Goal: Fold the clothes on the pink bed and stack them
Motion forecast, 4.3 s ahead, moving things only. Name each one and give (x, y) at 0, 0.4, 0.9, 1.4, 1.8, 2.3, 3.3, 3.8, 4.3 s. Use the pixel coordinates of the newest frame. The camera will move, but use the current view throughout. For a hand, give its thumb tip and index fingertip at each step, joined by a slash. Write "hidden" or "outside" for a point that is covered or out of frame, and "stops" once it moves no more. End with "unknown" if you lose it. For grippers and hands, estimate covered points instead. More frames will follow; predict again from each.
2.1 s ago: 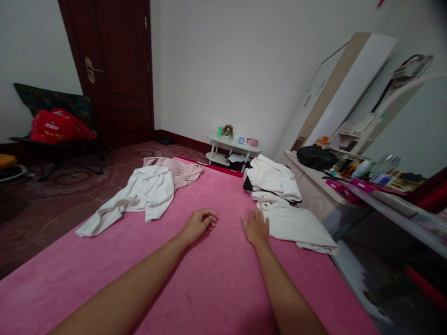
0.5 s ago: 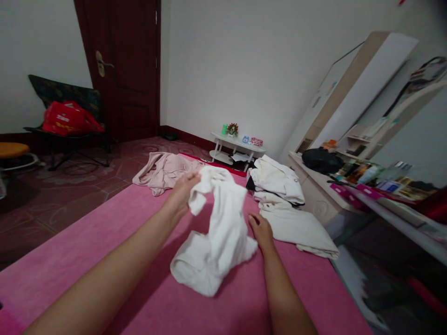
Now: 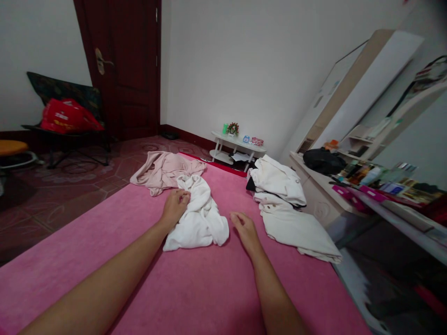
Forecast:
white sleeveless top: (198, 220) (229, 215) (234, 225) (231, 223) (185, 266) (191, 273) (216, 239) (231, 236) (208, 224)
left hand: (187, 196)/(190, 194) (186, 197)/(189, 196) (188, 199)/(191, 197) (186, 196)/(191, 193) (189, 193)/(191, 193) (194, 202)/(194, 202) (193, 203)/(195, 203) (208, 221)/(207, 218) unknown
right hand: (232, 217)/(229, 217) (251, 206)/(249, 210) (248, 215)/(248, 212) (239, 220)/(238, 220) (200, 261)/(193, 251) (197, 255)/(193, 252) (242, 204)/(238, 202) (255, 202)/(256, 194) (216, 235)/(220, 217)

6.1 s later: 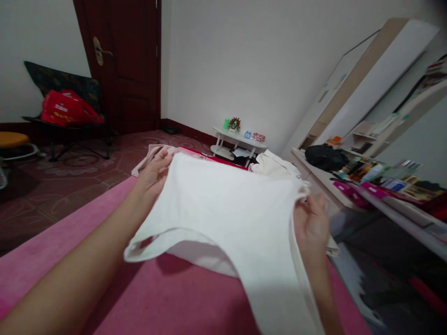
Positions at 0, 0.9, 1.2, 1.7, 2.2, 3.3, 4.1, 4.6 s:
white sleeveless top: (234, 214) (225, 233) (223, 236) (220, 232) (224, 241) (231, 200) (219, 229) (212, 277)
left hand: (172, 159)/(166, 153) (222, 233)/(218, 209) (222, 230)/(217, 206) (217, 210)/(217, 207) (203, 206)/(208, 186) (183, 206)/(185, 192) (157, 224)/(162, 235) (167, 267)/(186, 233)
right hand: (306, 194)/(317, 185) (242, 211)/(242, 208) (237, 191)/(238, 181) (240, 199)/(241, 195) (254, 221)/(258, 207) (262, 246)/(264, 228) (291, 273)/(286, 275) (252, 268)/(254, 227)

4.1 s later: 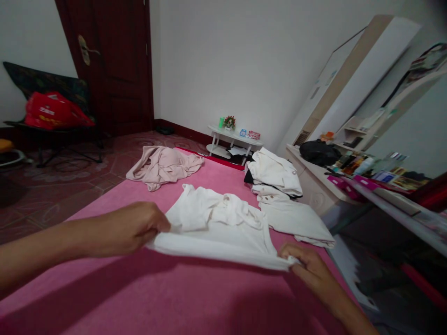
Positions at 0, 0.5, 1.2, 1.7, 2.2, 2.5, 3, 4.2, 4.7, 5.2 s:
white sleeveless top: (218, 229) (213, 277) (212, 258) (210, 259) (211, 260) (210, 254) (211, 246) (215, 259) (217, 262) (213, 267)
left hand: (155, 227)/(160, 238) (167, 270)/(185, 234) (207, 187)/(206, 172) (190, 194)/(190, 189) (190, 194)/(190, 193) (190, 194)/(190, 193) (195, 192)/(191, 187) (202, 208)/(205, 191) unknown
right hand: (290, 267)/(285, 269) (252, 265)/(252, 224) (252, 205)/(260, 192) (264, 222)/(265, 219) (270, 215)/(269, 216) (257, 206)/(260, 207) (254, 198)/(253, 190) (241, 214)/(242, 203) (292, 288)/(273, 284) (305, 304)/(293, 301)

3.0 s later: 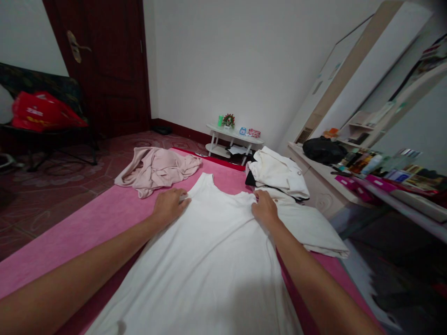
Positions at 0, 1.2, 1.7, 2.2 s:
white sleeveless top: (210, 262) (214, 279) (216, 286) (211, 292)
left hand: (190, 199)/(187, 193) (198, 218)/(202, 198) unknown
right hand: (257, 203)/(256, 194) (243, 222)/(244, 209) (308, 321)/(285, 316) outside

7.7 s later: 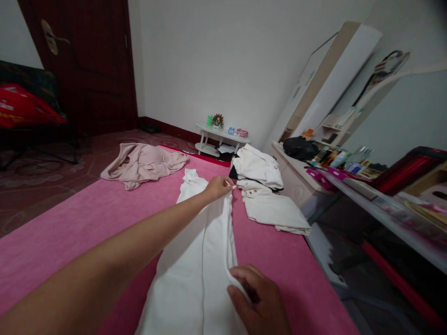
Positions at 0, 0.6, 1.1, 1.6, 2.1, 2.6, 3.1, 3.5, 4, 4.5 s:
white sleeveless top: (201, 256) (196, 257) (199, 237) (199, 242) (198, 247) (195, 258) (191, 250) (190, 247) (196, 248) (199, 250)
left hand: (230, 187)/(231, 186) (182, 213)/(190, 211) (186, 184)/(187, 186) unknown
right hand: (232, 287)/(228, 277) (238, 267)/(229, 269) (223, 195)/(222, 193) unknown

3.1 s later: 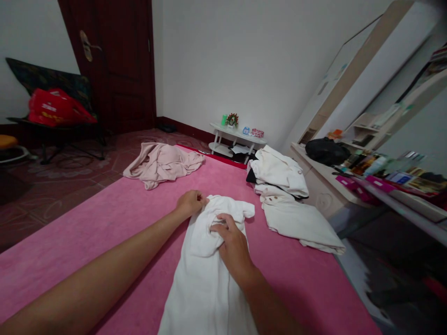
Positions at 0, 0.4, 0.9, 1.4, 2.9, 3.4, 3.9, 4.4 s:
white sleeveless top: (210, 262) (209, 259) (216, 261) (218, 263) (214, 276) (222, 231) (221, 224) (228, 223)
left hand: (208, 200)/(203, 203) (199, 189)/(197, 193) (222, 203)/(226, 201) (240, 245)/(238, 238) unknown
right hand: (227, 241)/(210, 229) (227, 252)/(221, 246) (253, 219)/(251, 208) (251, 220)/(252, 204) (264, 315)/(243, 302) (250, 227)/(248, 232) (243, 209)/(244, 207) (273, 250)/(256, 242)

